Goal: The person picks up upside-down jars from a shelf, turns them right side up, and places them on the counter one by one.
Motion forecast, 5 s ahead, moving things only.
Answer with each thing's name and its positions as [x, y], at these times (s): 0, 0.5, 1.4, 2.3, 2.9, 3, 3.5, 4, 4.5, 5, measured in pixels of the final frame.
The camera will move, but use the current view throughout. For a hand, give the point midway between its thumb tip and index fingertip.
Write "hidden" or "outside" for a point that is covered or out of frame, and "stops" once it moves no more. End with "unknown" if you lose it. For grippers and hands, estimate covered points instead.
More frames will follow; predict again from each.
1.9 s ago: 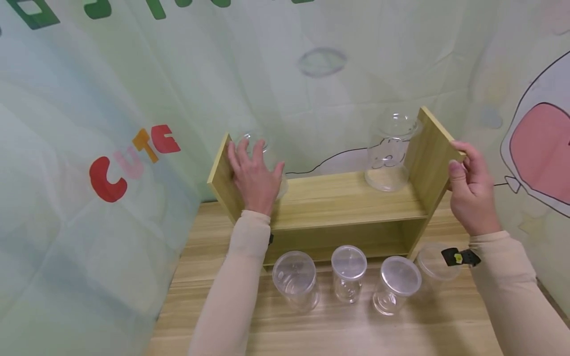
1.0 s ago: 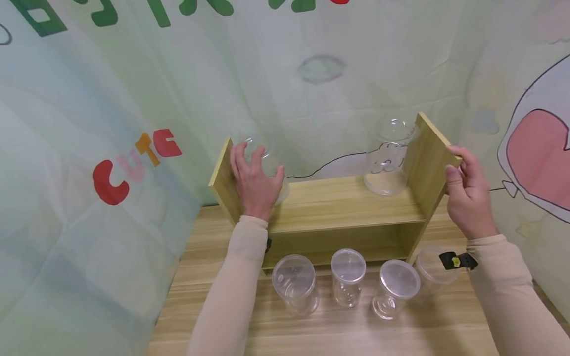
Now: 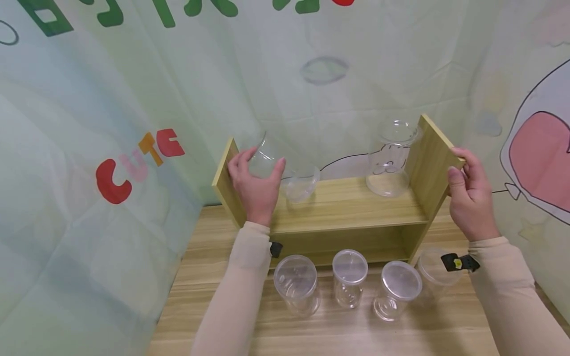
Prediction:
clear plastic jar with lid: [283, 170] [285, 173] [291, 185] [296, 206] [301, 224] [302, 229] [303, 246] [301, 251] [297, 260] [297, 265]
left hand: [260, 154] [260, 158] [262, 171] [258, 187] [264, 208] [264, 211] [263, 226] [260, 235] [254, 245] [253, 252]
right hand: [437, 158] [438, 158] [439, 158] [439, 157] [439, 157] [438, 157] [438, 158] [436, 179] [395, 232] [325, 281]

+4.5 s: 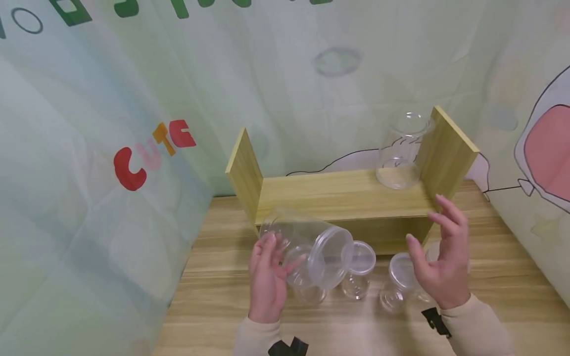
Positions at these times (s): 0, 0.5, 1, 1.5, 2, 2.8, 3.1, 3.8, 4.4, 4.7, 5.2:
clear plastic jar with lid: [307, 249] [307, 254] [317, 262] [324, 266] [332, 261] [350, 268] [352, 277] [347, 302] [346, 310] [345, 311] [340, 310]
left hand: [265, 234] [264, 240] [273, 249] [281, 249] [281, 248] [241, 215] [230, 194] [228, 173] stops
right hand: [406, 223] [337, 269] [320, 288] [323, 286] [333, 275] [350, 270] [350, 278] [336, 305] [334, 313] [333, 315] [327, 318]

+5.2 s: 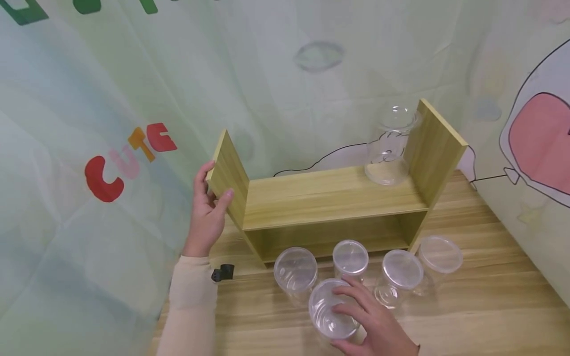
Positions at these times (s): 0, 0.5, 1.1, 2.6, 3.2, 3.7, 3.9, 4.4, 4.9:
right hand: [321, 324] [321, 324] [319, 325] [312, 321] [315, 322] [323, 321] [329, 312] [353, 244] [376, 181]

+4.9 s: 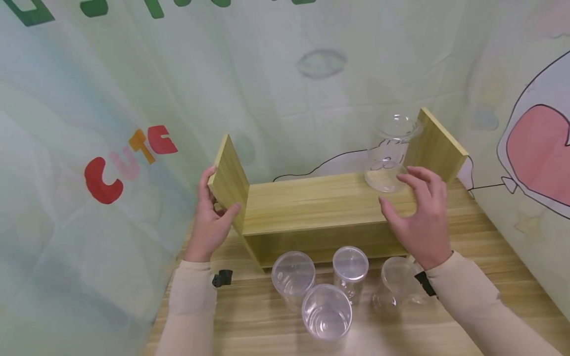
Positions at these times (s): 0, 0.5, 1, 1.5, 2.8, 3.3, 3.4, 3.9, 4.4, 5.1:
large clear plastic jar with lid: [392, 152] [392, 152] [392, 152] [392, 152] [393, 156] [394, 161] [395, 163] [392, 169] [392, 173] [393, 190]
right hand: [377, 188] [376, 159] [374, 139] [366, 138] [370, 146] [375, 149] [376, 151] [383, 154] [395, 166] [407, 183]

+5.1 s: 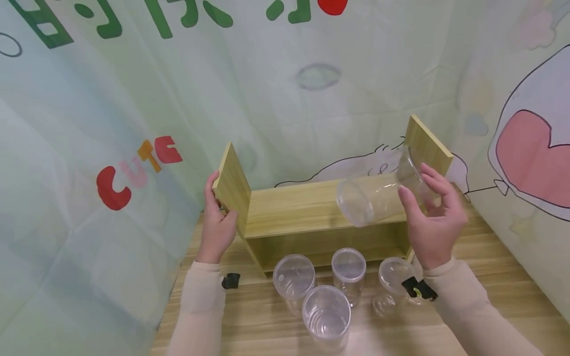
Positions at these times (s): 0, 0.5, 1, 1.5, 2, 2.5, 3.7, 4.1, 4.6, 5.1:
large clear plastic jar with lid: [385, 190] [388, 199] [392, 206] [397, 214] [395, 224] [399, 245] [392, 253] [385, 265] [380, 269] [381, 275]
left hand: [217, 188] [219, 191] [222, 200] [221, 208] [228, 213] [232, 222] [360, 279] [369, 285] [365, 282] [355, 288]
right hand: [398, 183] [410, 194] [419, 199] [423, 206] [423, 212] [426, 228] [418, 234] [411, 241] [408, 246] [432, 214]

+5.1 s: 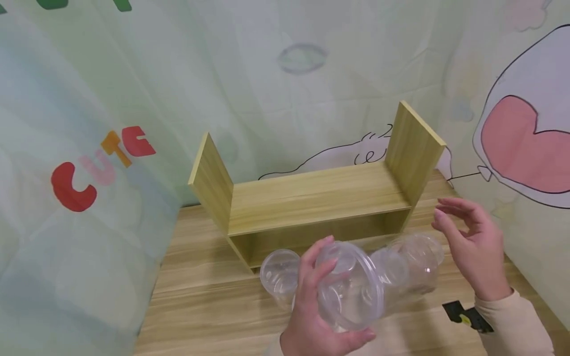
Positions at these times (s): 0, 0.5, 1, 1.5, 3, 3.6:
large clear plastic jar with lid: [377, 278] [381, 307] [385, 322] [391, 329] stops
left hand: [349, 294] [352, 315] [367, 327] [384, 334] stops
right hand: [424, 207] [426, 159] [419, 146] stops

